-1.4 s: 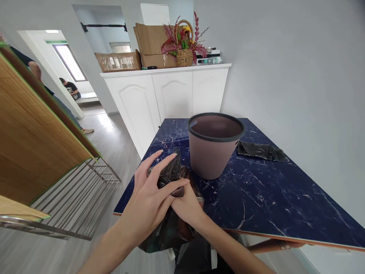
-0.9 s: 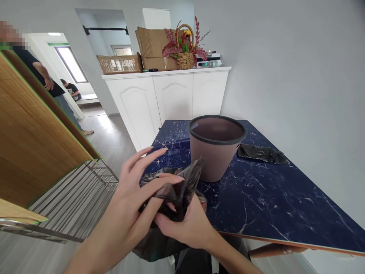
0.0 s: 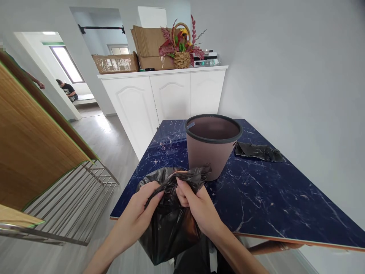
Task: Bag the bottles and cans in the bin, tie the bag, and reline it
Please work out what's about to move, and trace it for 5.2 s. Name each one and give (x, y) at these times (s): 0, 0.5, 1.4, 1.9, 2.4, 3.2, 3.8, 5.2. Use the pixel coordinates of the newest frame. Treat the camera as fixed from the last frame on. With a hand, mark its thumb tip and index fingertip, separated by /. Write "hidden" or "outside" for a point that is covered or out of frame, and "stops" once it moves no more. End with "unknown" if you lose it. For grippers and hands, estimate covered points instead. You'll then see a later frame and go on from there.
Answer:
filled black trash bag: (168, 217) (170, 214) (175, 216) (181, 221) (176, 221) (177, 227) (176, 220) hidden
left hand: (163, 190)/(167, 197) (150, 170)/(147, 188) (174, 197)/(179, 199) (174, 198)/(169, 191) (169, 196)/(162, 191) (174, 177)/(179, 183) (145, 182)/(142, 202) (171, 180)/(170, 183)
right hand: (177, 178)/(182, 190) (187, 177)/(185, 192) (165, 204)/(164, 196) (190, 173)/(179, 187) (185, 197)/(184, 194) (185, 201)/(176, 207) (216, 205)/(215, 210) unknown

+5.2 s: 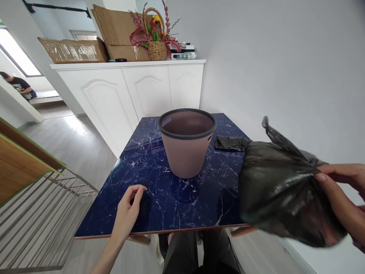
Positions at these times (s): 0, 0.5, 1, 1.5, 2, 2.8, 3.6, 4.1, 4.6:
empty black bin liner: (232, 144) (232, 144) (232, 144) (229, 143) (217, 155) (209, 176) (204, 181) (206, 182) (220, 197)
left hand: (145, 188)/(145, 191) (149, 188)/(149, 190) (148, 189)/(148, 190) (148, 189)/(148, 191) (149, 189)/(149, 191) (164, 193)/(161, 192) (175, 190)/(171, 182) (177, 199)/(177, 195) (180, 192)/(178, 188)

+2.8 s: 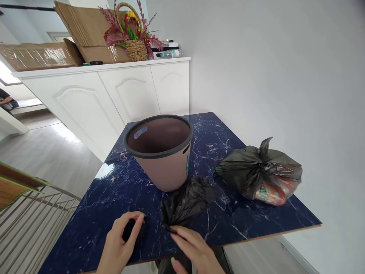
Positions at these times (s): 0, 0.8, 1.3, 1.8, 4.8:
empty black bin liner: (187, 201) (180, 210) (183, 212) (199, 231) outside
left hand: (141, 220)/(140, 216) (155, 214)/(152, 203) (152, 231)/(157, 221) (160, 217)/(159, 209) outside/(6, 273)
right hand: (174, 262)/(166, 235) (203, 207)/(202, 192) (208, 211)/(202, 205) (211, 216)/(221, 216) unknown

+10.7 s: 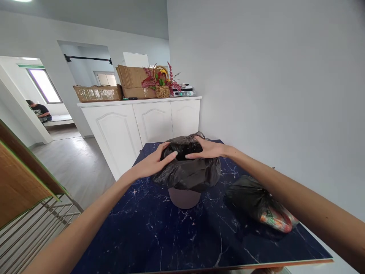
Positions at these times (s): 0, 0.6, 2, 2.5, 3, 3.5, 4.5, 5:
mauve waste bin with dark rim: (185, 180) (185, 180) (185, 180) (185, 180) (182, 180) (191, 167) (234, 155) (234, 155)
empty black bin liner: (186, 163) (185, 167) (186, 170) (188, 173) (184, 177) (191, 165) (234, 152) (234, 152)
left hand: (175, 153)/(170, 142) (172, 174)/(165, 151) (162, 201)/(161, 190) (161, 200)/(161, 193) (161, 201)/(162, 193) (160, 201)/(161, 194) (159, 200)/(161, 195) (161, 207)/(162, 196)
right hand: (187, 158)/(191, 136) (202, 181)/(198, 152) (217, 205)/(206, 203) (195, 227)/(185, 208) (188, 187)/(182, 175) (193, 163)/(198, 162) (210, 186)/(207, 182) (198, 217)/(193, 204)

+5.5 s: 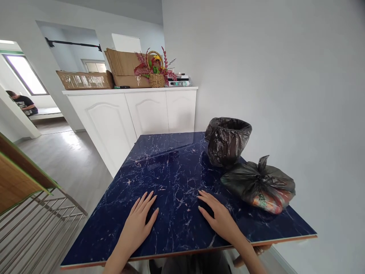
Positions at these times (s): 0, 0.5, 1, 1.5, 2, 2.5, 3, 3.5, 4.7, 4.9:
filled black trash bag: (260, 186) (260, 186) (260, 186) (260, 186) (260, 186) (257, 185) (254, 185) (245, 187) (189, 204) (188, 204)
left hand: (156, 212)/(157, 195) (157, 212)/(158, 198) (157, 212)/(158, 198) (157, 212)/(157, 199) (157, 212)/(157, 199) (157, 212)/(157, 199) (157, 212)/(157, 199) (158, 212)/(158, 199) (174, 189)/(182, 183) (167, 181)/(176, 173)
right hand: (200, 209)/(196, 196) (204, 207)/(198, 201) (205, 206)/(199, 202) (205, 206)/(200, 201) (208, 208)/(201, 204) (269, 189)/(266, 186) (261, 191)/(259, 183) (251, 195)/(248, 191) (201, 215)/(199, 203) (210, 220)/(209, 207)

